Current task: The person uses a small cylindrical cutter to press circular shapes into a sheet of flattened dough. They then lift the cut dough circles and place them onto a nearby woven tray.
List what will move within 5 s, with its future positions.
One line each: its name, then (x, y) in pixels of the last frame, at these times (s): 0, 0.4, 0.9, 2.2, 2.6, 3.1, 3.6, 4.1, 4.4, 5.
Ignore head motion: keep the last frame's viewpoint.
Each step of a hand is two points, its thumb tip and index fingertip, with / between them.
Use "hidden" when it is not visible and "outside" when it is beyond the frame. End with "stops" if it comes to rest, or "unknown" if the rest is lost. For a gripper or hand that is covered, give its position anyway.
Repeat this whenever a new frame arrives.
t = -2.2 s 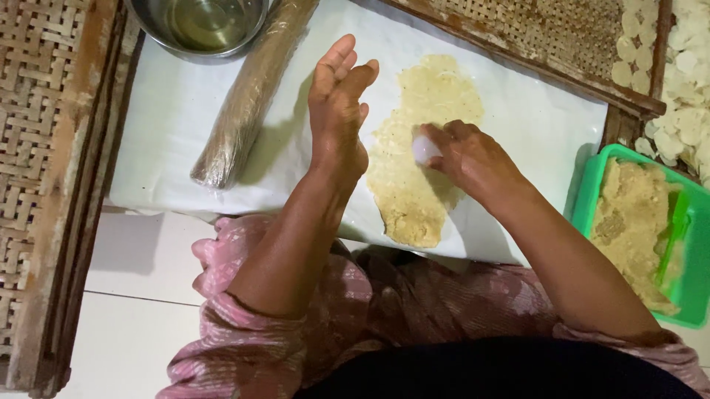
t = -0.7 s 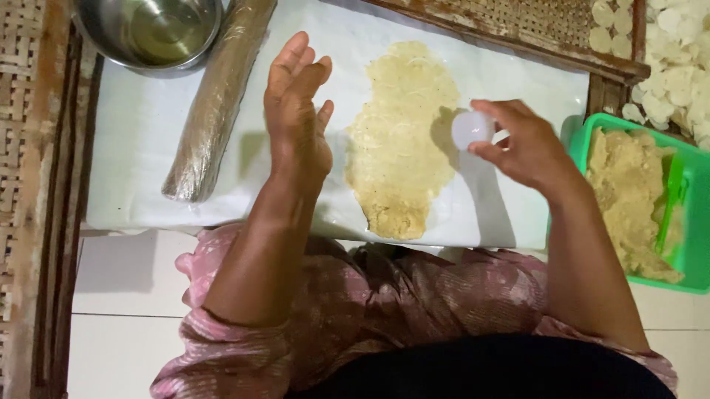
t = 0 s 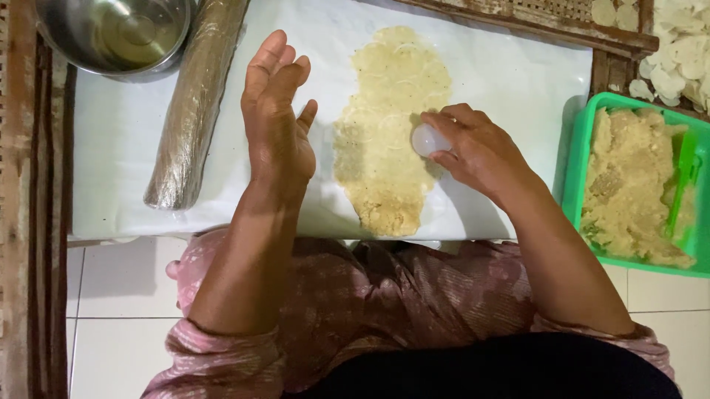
small white cylindrical cutter: (429, 139) (424, 140) (422, 143) (423, 140) (426, 145) (414, 137) (356, 166) (353, 166) stops
right hand: (439, 160)/(426, 119) (436, 158)/(424, 117) (431, 161)/(425, 119) (417, 157)/(425, 108) (445, 159)/(419, 130) (418, 156)/(410, 114) (373, 178)/(347, 146) (345, 187)/(355, 138) (359, 184)/(346, 144) (358, 177)/(348, 167)

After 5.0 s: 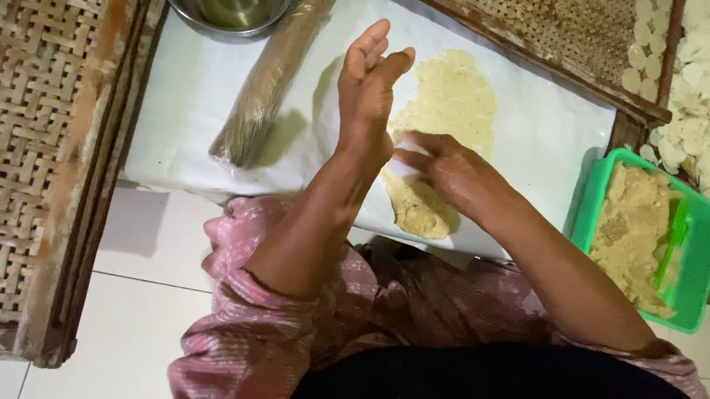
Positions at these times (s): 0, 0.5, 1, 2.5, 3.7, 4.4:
right hand: (409, 170)/(397, 159) (409, 171)/(403, 141) (407, 186)/(409, 128) (412, 150)/(419, 141) (387, 154)/(403, 151) (400, 175)/(396, 136)

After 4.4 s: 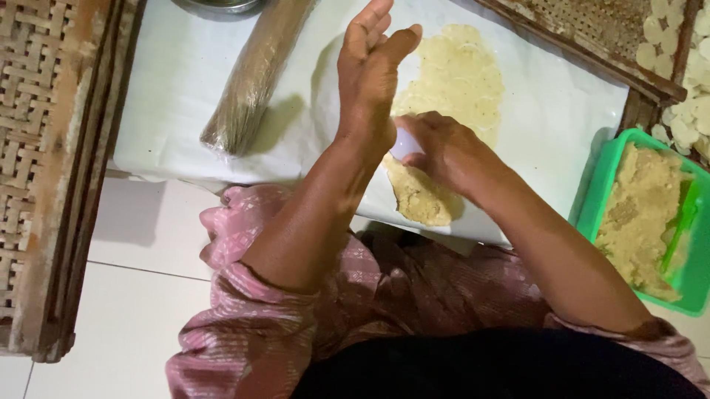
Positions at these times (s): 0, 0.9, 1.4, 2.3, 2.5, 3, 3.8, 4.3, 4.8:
small white cylindrical cutter: (406, 143) (450, 139) (441, 134) (415, 141) (406, 146) (403, 148) (477, 119) (458, 157) (443, 155)
left hand: (411, 35)/(389, 3) (417, 34)/(393, 2) (414, 33)/(391, 4) (414, 34)/(390, 7) (416, 32)/(391, 5) (413, 32)/(389, 4) (416, 34)/(394, 6) (422, 37)/(398, 4) (422, 38)/(403, 15)
right hand: (401, 162)/(395, 121) (457, 151)/(450, 114) (451, 144)/(441, 116) (407, 148)/(418, 118) (403, 157)/(413, 116) (401, 161)/(406, 119) (478, 138)/(480, 98) (463, 179)/(459, 135) (445, 177)/(444, 131)

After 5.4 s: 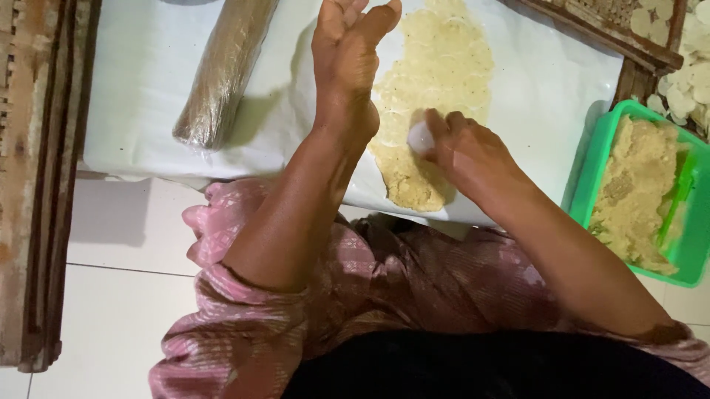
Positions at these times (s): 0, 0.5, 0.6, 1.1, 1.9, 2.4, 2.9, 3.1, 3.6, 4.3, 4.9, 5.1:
small white cylindrical cutter: (422, 137) (422, 135) (424, 135) (428, 134) (540, 112) (487, 144) (463, 148) (465, 149) (458, 151) (450, 150) stops
left hand: (388, 16)/outside (389, 11)/outside (389, 13)/outside (395, 9)/outside (399, 16)/outside (399, 17)/outside (400, 17)/outside (403, 21)/outside (403, 17)/outside (395, 21)/outside stops
right hand: (424, 160)/(435, 116) (411, 149)/(439, 121) (416, 154)/(440, 110) (459, 157)/(411, 123) (538, 133)/(546, 86) (491, 167)/(490, 120) (470, 171)/(460, 127) (472, 170)/(463, 127) (468, 169)/(468, 122) (456, 170)/(458, 127) (444, 158)/(468, 130) (447, 163)/(449, 121)

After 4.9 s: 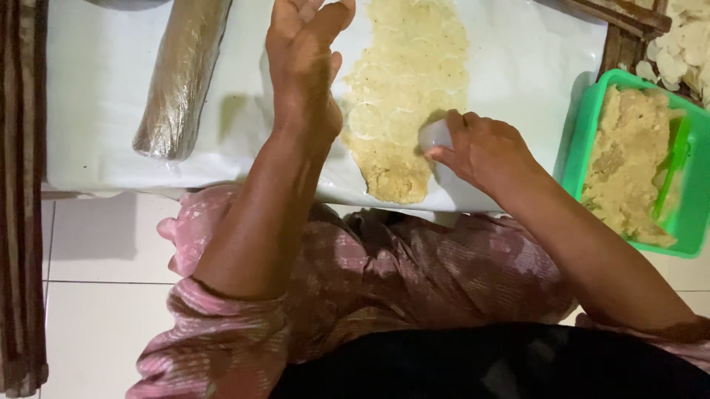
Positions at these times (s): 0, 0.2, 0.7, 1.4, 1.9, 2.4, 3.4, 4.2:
small white cylindrical cutter: (435, 136) (433, 139) (433, 136) (518, 115) stops
left hand: (343, 14)/outside (344, 13)/outside (340, 5)/outside outside (350, 0)/outside (355, 3)/outside (357, 6)/outside (365, 21)/outside
right hand: (429, 151)/(454, 120) (431, 157)/(432, 112) (416, 149)/(432, 126) (532, 69)/(525, 55) outside outside outside (488, 11)/(490, 6)

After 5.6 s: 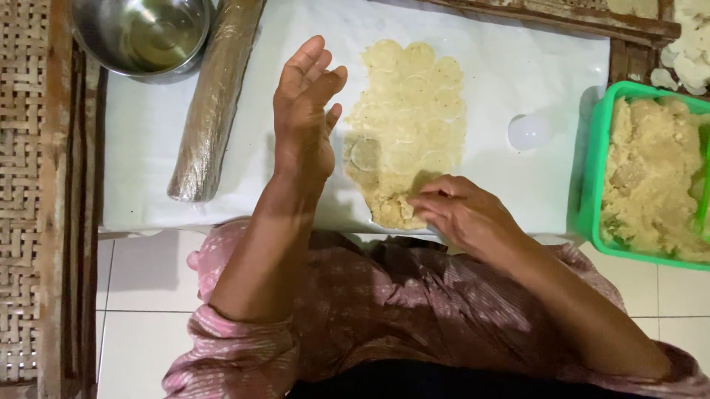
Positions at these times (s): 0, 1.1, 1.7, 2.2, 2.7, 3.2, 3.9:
left hand: (338, 77)/(322, 42) (344, 82)/(327, 46) (322, 70)/(283, 15) (184, 43)/outside (255, 43)/outside (306, 46)/outside (307, 43)/outside
right hand: (425, 215)/(415, 201) (427, 203)/(430, 208) (373, 43)/(344, 15) (188, 20)/(215, 9) (291, 14)/(299, 2) (458, 5)/outside (467, 17)/(483, 14)

